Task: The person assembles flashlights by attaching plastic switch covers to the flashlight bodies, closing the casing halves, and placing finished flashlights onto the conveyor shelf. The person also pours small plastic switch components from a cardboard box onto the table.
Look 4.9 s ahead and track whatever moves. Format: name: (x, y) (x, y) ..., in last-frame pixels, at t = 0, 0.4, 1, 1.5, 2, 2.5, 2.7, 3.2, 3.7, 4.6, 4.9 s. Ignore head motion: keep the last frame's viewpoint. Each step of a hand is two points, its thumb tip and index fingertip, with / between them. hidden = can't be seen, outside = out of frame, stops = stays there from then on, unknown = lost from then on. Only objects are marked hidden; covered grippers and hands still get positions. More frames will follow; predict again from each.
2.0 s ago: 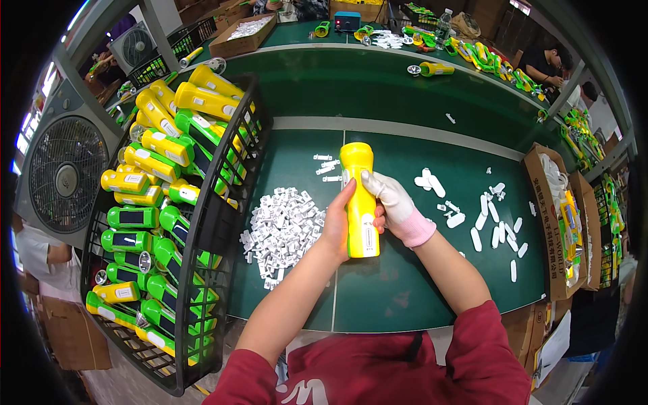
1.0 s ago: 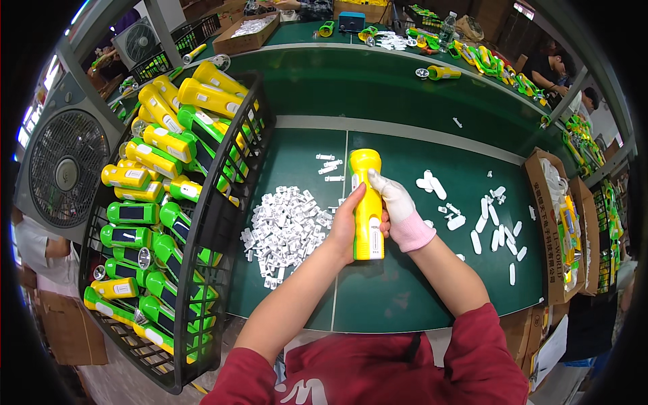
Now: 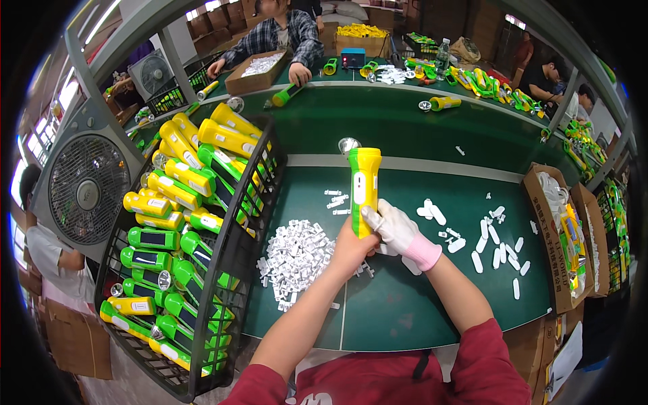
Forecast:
yellow and green flashlight: (364, 192) (385, 197) (398, 197) (413, 208) (432, 184) (406, 130) (410, 120) stops
left hand: (380, 234)/(375, 220) (389, 242)/(372, 216) (370, 226)/(361, 199) (382, 235)/(375, 206) (375, 229)/(367, 208) (392, 249)/(394, 233) (394, 251)/(396, 239) (394, 249)/(397, 236) (393, 246)/(394, 234) (185, 146)/(181, 145) (193, 180)/(190, 192)
right hand: (360, 211)/(370, 213) (366, 210)/(384, 201) (442, 160)/(422, 165) (454, 204)/(459, 162) (461, 173)/(455, 181) (410, 121)/(415, 139) (406, 118)/(411, 129) (440, 155)/(439, 159) (474, 240)/(476, 251) (432, 245)/(428, 243) (426, 251)/(424, 249)

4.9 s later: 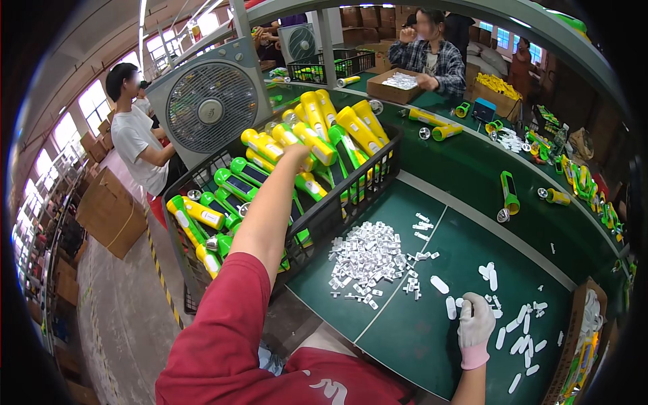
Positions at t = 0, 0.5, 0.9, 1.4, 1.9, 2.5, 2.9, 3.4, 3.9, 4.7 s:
yellow and green flashlight: (315, 143) (323, 105) (479, 192) (490, 242) (500, 243) (489, 237) (472, 225) (467, 228) (438, 225) (375, 255)
left hand: (312, 149)/(305, 157) (338, 111)/(332, 119) (463, 232)/(460, 207) (462, 294)/(460, 253) (471, 291)/(475, 241) (476, 282)/(475, 241) (453, 203)/(479, 241) (452, 202)/(478, 243) (422, 211)/(437, 228) (366, 255)/(362, 259)
right hand: (469, 302)/(469, 300) (459, 303)/(459, 301) (515, 221)/(474, 202) (533, 233)/(484, 214) (545, 241)/(494, 209) (532, 225)/(483, 203) (486, 217)/(482, 206) (484, 218)/(476, 210) (418, 238)/(440, 240) (378, 273)/(377, 259)

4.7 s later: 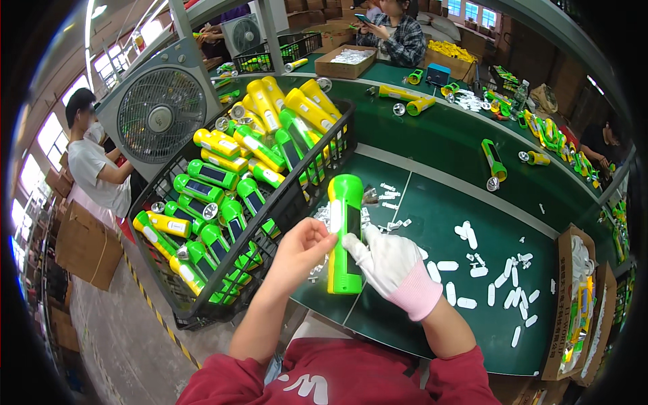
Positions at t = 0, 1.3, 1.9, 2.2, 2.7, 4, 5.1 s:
yellow and green flashlight: (345, 233) (214, 179) (244, 178) (252, 175) stops
left hand: (335, 235)/(333, 239) (225, 203)/(238, 205) (262, 186)/(257, 198) (252, 165)/(249, 168) unknown
right hand: (351, 251)/(348, 237) (402, 273)/(417, 266) (402, 308)/(415, 290) (392, 311)/(410, 291) (372, 305)/(392, 290) (389, 301)/(408, 279) (517, 281)/(520, 275)

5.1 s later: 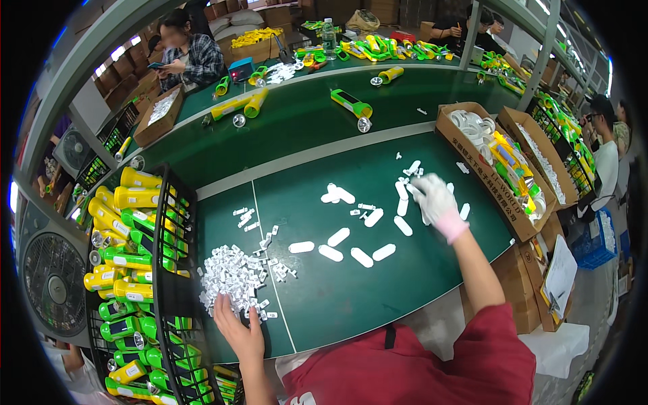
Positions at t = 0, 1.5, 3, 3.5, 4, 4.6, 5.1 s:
white plastic bag: hidden hidden (573, 354) (558, 348) (554, 345) (529, 345) (506, 362)
left hand: (251, 313)/(227, 298) (224, 282)/(214, 268) (223, 258)/(223, 248) (267, 278)/(257, 272) (281, 297)/(270, 296) (305, 293)/(306, 286) (318, 298)/(319, 292)
right hand: (417, 196)/(415, 189) (352, 218)/(351, 211) (488, 332)/(489, 326) (564, 339)/(567, 338) (543, 347)/(543, 351) (486, 366)/(486, 366) (451, 389)/(451, 390)

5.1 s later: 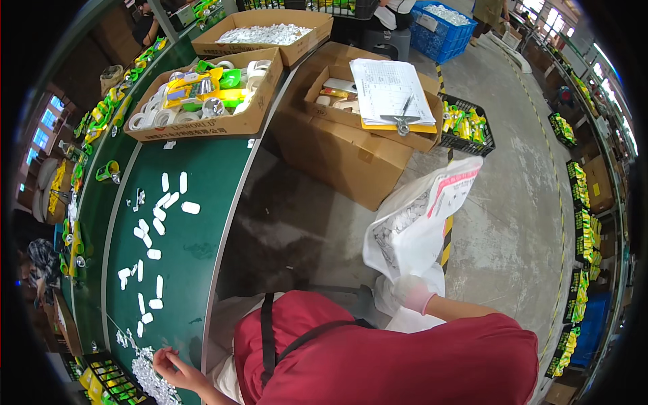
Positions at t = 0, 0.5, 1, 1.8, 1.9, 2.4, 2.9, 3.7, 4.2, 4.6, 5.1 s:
white plastic bag: (417, 223) (406, 215) (398, 215) (402, 210) (405, 207) (402, 221) (404, 212) stops
handful of white oval switch covers: hidden hidden hidden hidden hidden hidden (444, 206) (148, 224) (152, 224) stops
left hand: (165, 354)/(161, 350) (183, 353)/(179, 349) (222, 324)/(201, 314) unknown
right hand: (393, 291)/(397, 289) (391, 236)/(398, 235) (344, 207)/(345, 209) (351, 221)/(345, 222) (356, 219)/(350, 219) (395, 208)/(390, 201) (440, 204)/(440, 192) (143, 234)/(142, 228) (151, 223)/(139, 207) (148, 191)/(144, 187) (151, 191)/(151, 187)

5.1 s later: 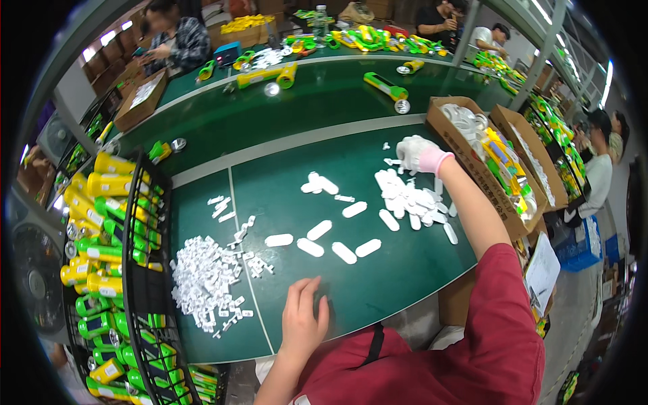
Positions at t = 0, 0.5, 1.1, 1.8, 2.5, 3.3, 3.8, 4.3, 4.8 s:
left hand: (321, 300)/(316, 280) (313, 302)/(312, 283) (318, 298)/(315, 283) (318, 297)/(312, 282) (309, 295)/(306, 280) (315, 294)/(311, 281) (312, 294)/(312, 282) stops
right hand: (404, 164)/(404, 159) (429, 165)/(432, 164) (469, 219)/(470, 217) (468, 212)/(466, 206) (481, 187)/(479, 165) (554, 199)/(551, 210) (544, 203)/(542, 205) (548, 200)/(537, 207) (562, 200)/(555, 196)

